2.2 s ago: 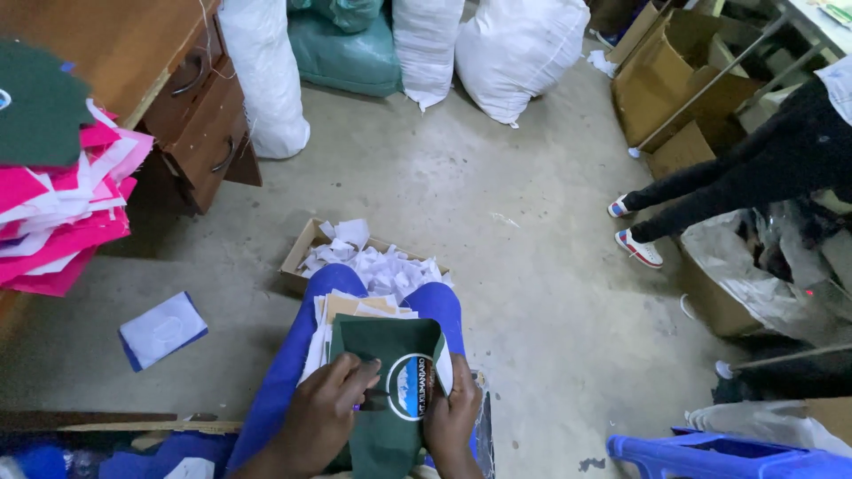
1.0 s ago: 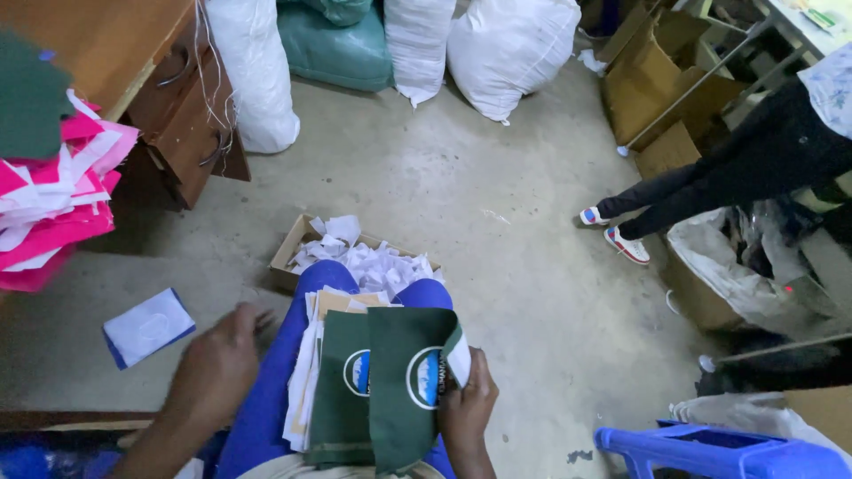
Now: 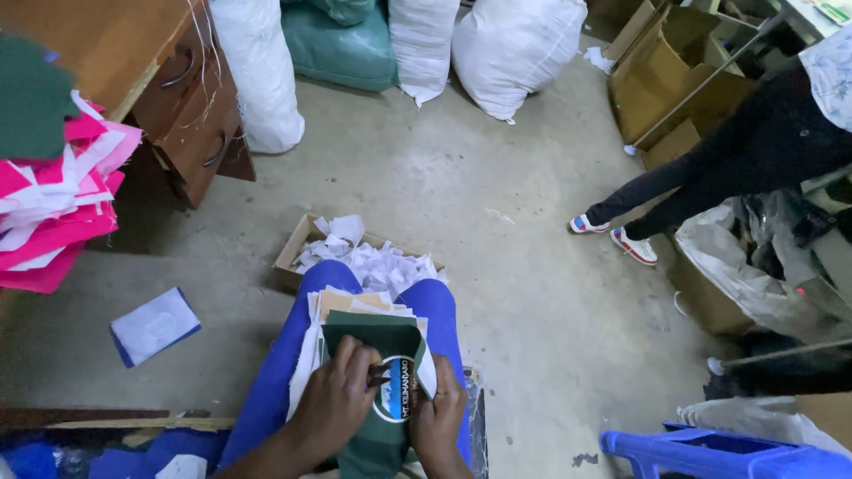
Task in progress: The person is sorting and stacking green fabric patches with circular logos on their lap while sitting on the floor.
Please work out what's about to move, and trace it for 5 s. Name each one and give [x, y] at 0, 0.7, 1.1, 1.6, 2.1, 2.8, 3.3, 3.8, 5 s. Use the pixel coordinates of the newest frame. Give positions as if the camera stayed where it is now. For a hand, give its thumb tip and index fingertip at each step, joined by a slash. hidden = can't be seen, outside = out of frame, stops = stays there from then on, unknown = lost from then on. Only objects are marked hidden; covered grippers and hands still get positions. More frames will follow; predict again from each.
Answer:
green fabric patch with round logo: [381, 390] [389, 373] [391, 376] [388, 377] [391, 375] [390, 377] stops
purple-handled thread snips: [375, 377] [349, 375] [376, 382] [375, 382] [377, 380] [368, 376] [368, 374] [365, 378] [362, 402]
left hand: [367, 384]/[373, 363] [339, 380]/[346, 334] [368, 403]/[376, 366] [364, 405]/[372, 368] [365, 402]/[374, 365] [354, 398]/[375, 367] [355, 391]/[368, 363] [354, 394]/[369, 366] [358, 413]/[370, 381]
right hand: [419, 379]/[414, 363] [427, 359]/[401, 354] [426, 364]/[392, 361] [425, 366]/[391, 361] [431, 364]/[396, 362] [427, 368]/[393, 363] [422, 367]/[383, 361] [422, 369]/[380, 362] [417, 370]/[397, 368]

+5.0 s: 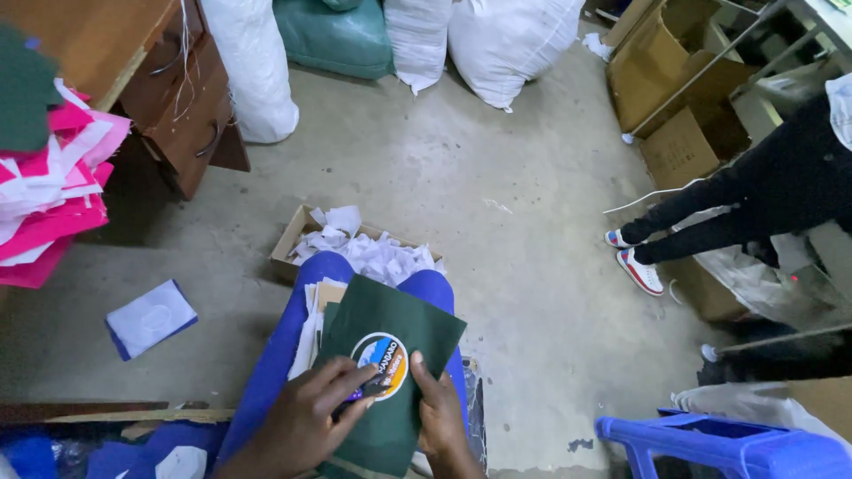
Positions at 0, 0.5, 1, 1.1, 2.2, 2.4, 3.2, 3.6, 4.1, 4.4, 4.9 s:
green fabric patch with round logo: [390, 370] [389, 379] [387, 385] [388, 385] [386, 388] [386, 388] [385, 373] [367, 360] [371, 352] [374, 348] hidden
green fabric patch with round logo: [23, 85] [23, 85] [23, 85] [23, 85] [23, 85] [23, 85] [23, 85] [23, 85] outside outside [378, 348]
purple-handled thread snips: [365, 391] [369, 396] [371, 396] [372, 397] [376, 395] [377, 392] [277, 314] [117, 257] outside [46, 160] [189, 274]
left hand: [361, 402]/[372, 370] [364, 409]/[376, 383] [364, 413]/[378, 388] [363, 412]/[379, 389] [367, 410]/[379, 390] [364, 409]/[379, 392] [293, 315]/[300, 294] [113, 271]/[101, 239] outside [16, 167]/[15, 155] [318, 383]/[339, 367]
right hand: [419, 360]/[400, 357] [409, 368]/[400, 371] [409, 367]/[398, 370] [409, 366]/[397, 370] [406, 372]/[396, 375] [406, 372]/[396, 375] [416, 357]/[414, 342] [410, 359]/[436, 327] [405, 349]/[405, 346] [411, 347]/[400, 351] [472, 344]/[417, 339]

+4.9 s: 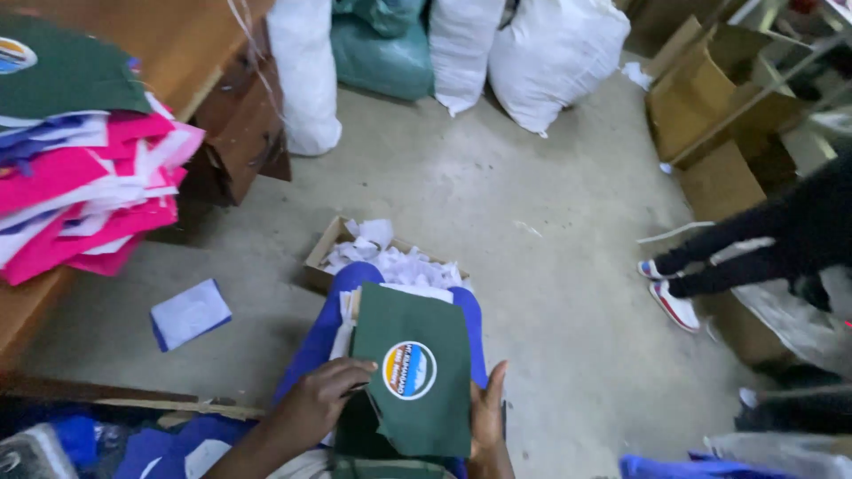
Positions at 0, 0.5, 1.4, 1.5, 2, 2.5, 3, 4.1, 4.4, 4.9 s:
green fabric patch with round logo: [410, 369] [417, 367] [433, 362] [433, 364] [431, 367] [431, 369] [423, 379] [425, 385] stops
purple-handled thread snips: [239, 282] [342, 384] [370, 386] [373, 387] [388, 388] [390, 392] [389, 392] [367, 385] stops
left hand: [347, 397]/[368, 383] [356, 398]/[351, 349] [391, 415]/[396, 371] [390, 414]/[397, 372] [383, 405]/[387, 365] [376, 411]/[389, 372] [375, 409]/[390, 369] [373, 406]/[391, 374] [381, 411]/[395, 376] [374, 407]/[387, 377]
right hand: [498, 370]/[442, 360] [435, 391]/[455, 363] [462, 389]/[443, 374] [463, 387]/[441, 372] [463, 390]/[443, 371] [459, 386]/[427, 379] [452, 413]/[443, 397] [458, 407]/[443, 393] [450, 412]/[434, 403] [459, 407]/[445, 389]

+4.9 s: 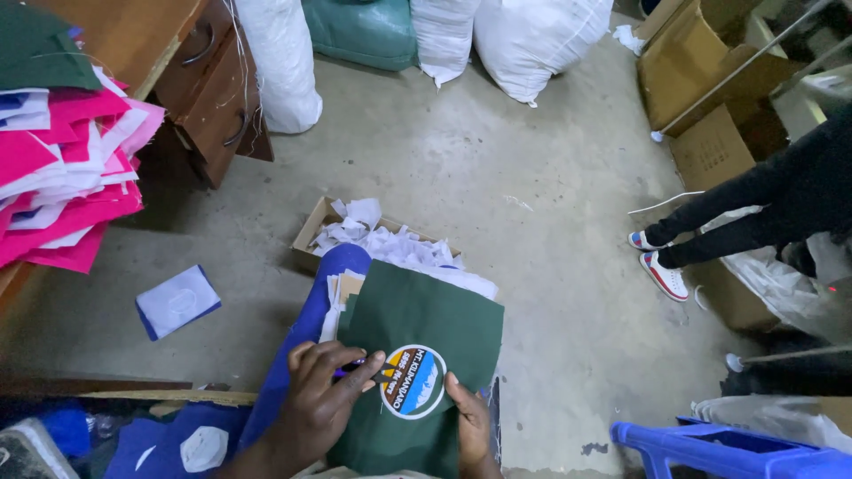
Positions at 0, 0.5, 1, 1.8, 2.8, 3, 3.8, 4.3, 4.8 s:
green fabric patch with round logo: [417, 366] [412, 368] [413, 369] [411, 369] [410, 372] [411, 373] [413, 371] [413, 373] [382, 376]
purple-handled thread snips: [359, 367] [361, 363] [361, 361] [361, 370] [361, 367] [361, 371] [361, 369] [360, 366] [399, 380]
left hand: [366, 387]/[378, 357] [366, 376]/[379, 358] [363, 379]/[380, 355] [371, 390]/[385, 356] [369, 386]/[387, 357] [367, 389]/[387, 359] [364, 390]/[387, 357] [370, 384]/[389, 357] [388, 391]/[399, 369]
right hand: [453, 382]/[438, 365] [450, 384]/[443, 370] [450, 377]/[421, 371] [444, 387]/[438, 364] [441, 390]/[428, 379] [443, 390]/[435, 370] [442, 400]/[433, 383] [439, 393]/[434, 376] [408, 376]/[418, 354]

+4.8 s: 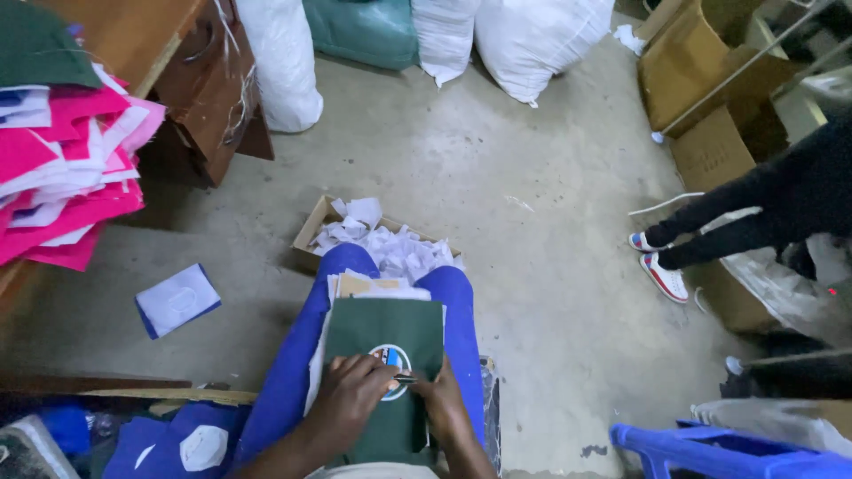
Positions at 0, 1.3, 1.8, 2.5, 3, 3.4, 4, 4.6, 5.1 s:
green fabric patch with round logo: [383, 375] [380, 348] [379, 354] [361, 361] [344, 367] stops
green fabric patch with round logo: [37, 48] outside outside [403, 358] [422, 325] [429, 314] stops
green fabric patch with white backing: hidden [72, 114] [61, 116] [75, 147] stops
purple-handled thread snips: [399, 379] [56, 199] outside [378, 382] [404, 371] [412, 364] stops
left hand: [389, 390]/[400, 368] [28, 203]/[29, 202] outside [394, 390]/[411, 388] [400, 389]/[408, 338] [409, 381]/[407, 340] stops
right hand: [409, 375]/[419, 353] [435, 352]/[434, 354] [429, 360]/[420, 363] [438, 374]/[430, 364] [445, 361]/[446, 340] [443, 360]/[443, 331] [437, 362]/[443, 332] [431, 370]/[446, 340] [439, 365]/[443, 333]

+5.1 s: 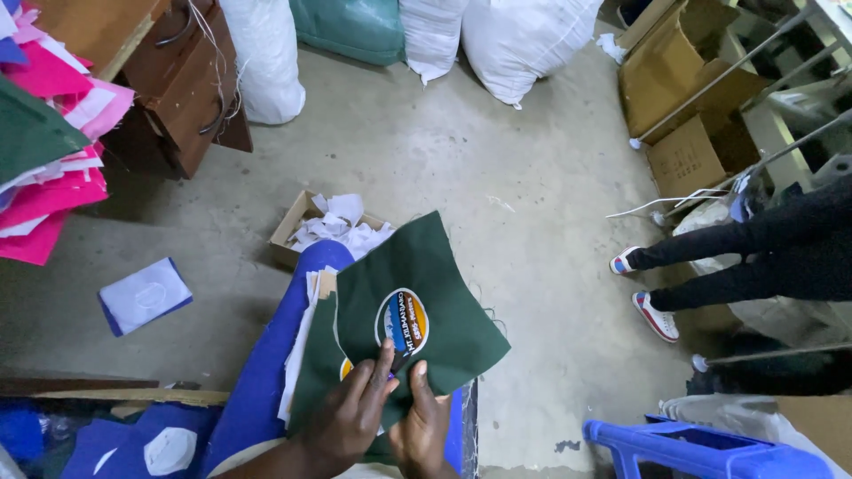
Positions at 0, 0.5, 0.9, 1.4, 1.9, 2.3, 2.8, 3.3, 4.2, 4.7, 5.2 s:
green fabric patch with round logo: [411, 319] [404, 320] [360, 368] [388, 365] [397, 370] [396, 376] [395, 381] [395, 375] [396, 369] stops
purple-handled thread snips: [395, 369] [308, 307] [279, 324] [363, 364] [380, 395] [379, 392] [381, 393] [376, 383] [378, 383] [378, 382] [373, 376]
left hand: [391, 387]/[389, 348] [335, 327]/[327, 300] [308, 349]/[324, 336] [344, 379]/[360, 330] [370, 409]/[384, 368] [358, 406]/[387, 374] [359, 407]/[385, 374] [361, 400]/[379, 360] [369, 397]/[382, 356] [375, 397]/[385, 361] [368, 388]/[377, 354]
right hand: [419, 368]/[424, 337] [420, 363]/[418, 336] [423, 376]/[436, 327] [421, 371]/[417, 356] [423, 374]/[421, 359] [420, 375]/[420, 360] [415, 379]/[414, 361] [418, 383]/[414, 364] [416, 381]/[418, 354] [418, 378]/[422, 362] [411, 380]/[409, 355]

